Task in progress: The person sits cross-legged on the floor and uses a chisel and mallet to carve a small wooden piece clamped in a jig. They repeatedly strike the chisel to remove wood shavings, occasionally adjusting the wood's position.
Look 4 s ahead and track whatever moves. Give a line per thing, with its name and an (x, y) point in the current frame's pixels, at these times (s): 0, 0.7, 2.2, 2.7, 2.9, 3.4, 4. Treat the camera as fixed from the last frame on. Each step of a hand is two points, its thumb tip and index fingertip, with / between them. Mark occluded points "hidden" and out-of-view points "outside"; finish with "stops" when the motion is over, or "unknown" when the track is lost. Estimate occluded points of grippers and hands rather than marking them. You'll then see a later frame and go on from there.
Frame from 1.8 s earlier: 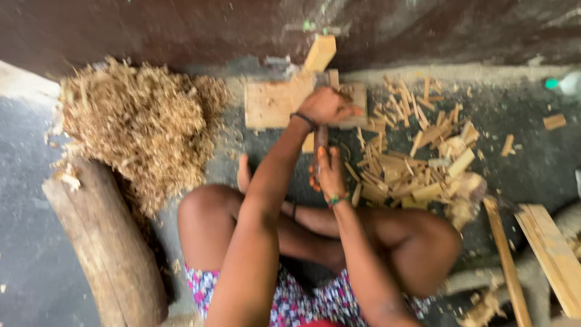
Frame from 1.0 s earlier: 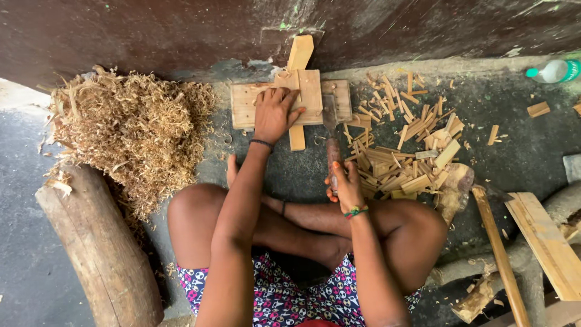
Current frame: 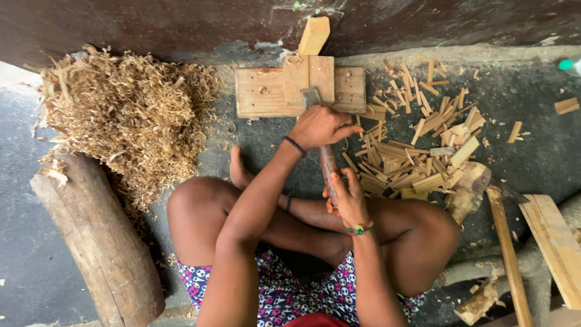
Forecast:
wide chisel with wooden handle: (324, 147) (318, 132) (394, 149) (389, 155) (386, 157) (451, 191) (438, 183)
thin wooden strip: (308, 73) (308, 73) (295, 81) hidden hidden hidden hidden
left hand: (359, 130)/(345, 127) (352, 113)/(333, 114) (283, 89)/(276, 83) (49, 236)/outside (99, 212)/(62, 220) (313, 123)/(308, 113) (403, 118)/(401, 114)
right hand: (334, 173)/(334, 177) (321, 159)/(322, 165) (389, 179)/(383, 184) (387, 182)/(379, 183) (382, 185)/(376, 188) (436, 223)/(428, 223) (429, 219)/(416, 213)

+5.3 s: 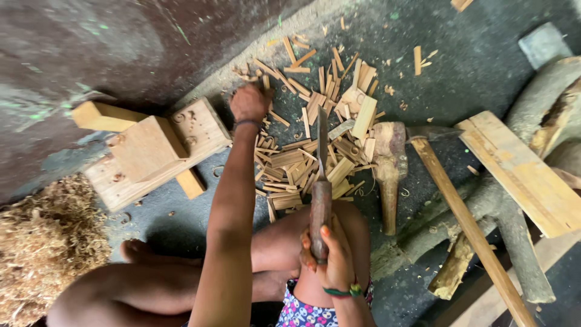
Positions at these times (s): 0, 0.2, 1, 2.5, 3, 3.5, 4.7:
wide chisel with wooden handle: (321, 183) (312, 184) (289, 199) (242, 210) (213, 220) (211, 221) (203, 209)
thin wooden strip: (266, 84) (237, 119) (160, 151) hidden (121, 173) stops
left hand: (274, 87)/(261, 90) (245, 129)/(237, 134) (176, 152)/(165, 158) (178, 189)/(136, 165) (226, 199)/(224, 196) (220, 199)/(219, 196) (211, 181)/(212, 180)
right hand: (328, 227)/(315, 220) (316, 226)/(313, 225) (293, 234)/(299, 231) (252, 245)/(259, 242) (232, 246)/(238, 245) (235, 242)/(239, 245) (222, 236)/(229, 239)

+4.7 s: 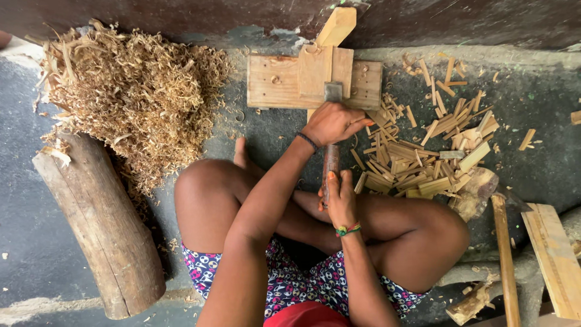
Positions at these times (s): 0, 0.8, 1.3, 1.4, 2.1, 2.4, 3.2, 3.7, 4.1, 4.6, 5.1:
wide chisel with wooden handle: (332, 144) (335, 110) (338, 124) (347, 132) (346, 150) (345, 150) (341, 149) (338, 147) (338, 146) (334, 145) (331, 135)
left hand: (369, 125)/(359, 124) (373, 90)/(369, 87) (381, 101)/(369, 99) (394, 110)/(382, 108) (382, 136)/(373, 132) (380, 135)/(373, 131) (375, 132)/(367, 130) (376, 137)/(354, 136) (371, 128)/(364, 129) (369, 130)/(354, 131) (368, 121)/(347, 123)
right hand: (332, 174)/(331, 180) (333, 141)/(333, 148) (341, 148)/(337, 155) (350, 154)/(345, 161) (348, 177)/(348, 183) (348, 176)/(347, 183) (347, 177)/(345, 184) (342, 175)/(341, 184) (345, 172)/(345, 178) (333, 172)/(336, 180) (330, 161)/(331, 169)

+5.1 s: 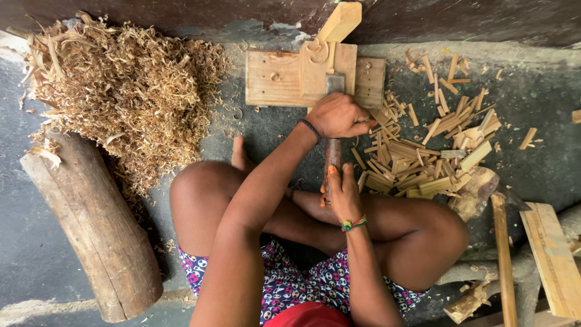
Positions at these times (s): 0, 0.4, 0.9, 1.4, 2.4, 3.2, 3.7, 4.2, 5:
wide chisel with wooden handle: (333, 139) (336, 123) (336, 116) (403, 131) (357, 145) (355, 156) (348, 154) (341, 149) (339, 114)
thin wooden strip: (332, 59) (332, 59) (332, 59) (332, 59) (332, 73) (331, 64) stops
left hand: (373, 126)/(351, 127) (375, 110)/(349, 108) (379, 102)/(364, 94) (345, 111)/(336, 74) (334, 99)/(325, 77) (392, 152)/(381, 138) (383, 144)/(366, 139) (379, 137)/(366, 133) (377, 106)/(360, 102)
right hand: (332, 166)/(333, 173) (334, 148)/(334, 157) (332, 139)/(330, 148) (399, 159)/(386, 163) (351, 176)/(354, 176) (357, 190)/(353, 177) (354, 186)/(348, 177) (344, 180)/(340, 171) (337, 147)/(332, 140)

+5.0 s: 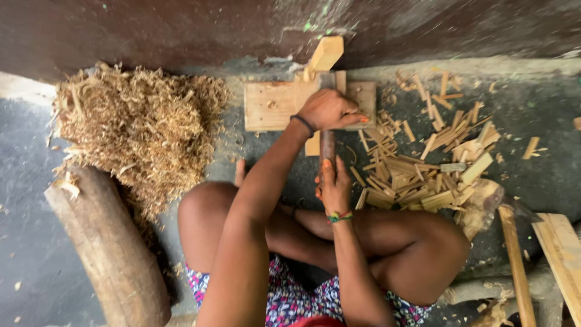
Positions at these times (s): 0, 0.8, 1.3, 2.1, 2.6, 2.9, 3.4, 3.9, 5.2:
wide chisel with wooden handle: (328, 133) (345, 168) (342, 168) (338, 164) (328, 156) (328, 152) (326, 135) (329, 137) (355, 165)
left hand: (363, 123)/(347, 120) (381, 155)/(369, 152) (377, 152)/(362, 152) (366, 140)/(357, 142) (359, 138)/(345, 139) (359, 135)/(344, 136) (361, 122)/(347, 120) (361, 115)/(351, 111) (320, 118)/(307, 94)
right hand: (328, 163)/(325, 157) (351, 199)/(346, 193) (352, 200)/(346, 197) (345, 194)/(342, 199) (328, 186)/(325, 188) (327, 182)/(324, 183) (325, 166)/(322, 168) (330, 160)/(324, 164) (358, 189)/(353, 194)

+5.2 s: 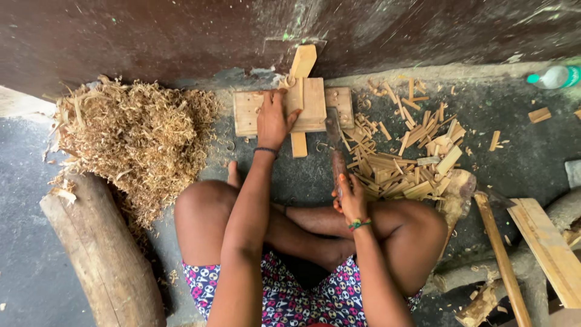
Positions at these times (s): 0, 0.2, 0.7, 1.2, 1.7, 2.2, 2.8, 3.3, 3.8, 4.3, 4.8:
wide chisel with wooden handle: (337, 153) (346, 151) (326, 162) (321, 159) (319, 154) (315, 154) (311, 147) (311, 136) (309, 128) (311, 130) (348, 143)
left hand: (299, 110)/(285, 89) (301, 115)/(286, 86) (355, 153)/(350, 141) (346, 143)/(340, 142) (346, 132)/(337, 135) (342, 136)/(333, 138) (339, 131)/(330, 131) (340, 120)/(330, 122) (338, 113)/(330, 111) (320, 121)/(313, 109) (306, 116)/(297, 92)
right hand: (343, 174)/(339, 181) (350, 174)/(346, 179) (337, 188)/(331, 192) (333, 182)/(327, 188) (328, 180)/(323, 187) (317, 180)/(316, 187) (312, 173)/(313, 180) (311, 162)/(310, 170) (307, 151)/(308, 158) (318, 150)/(313, 158) (351, 164)/(345, 170)

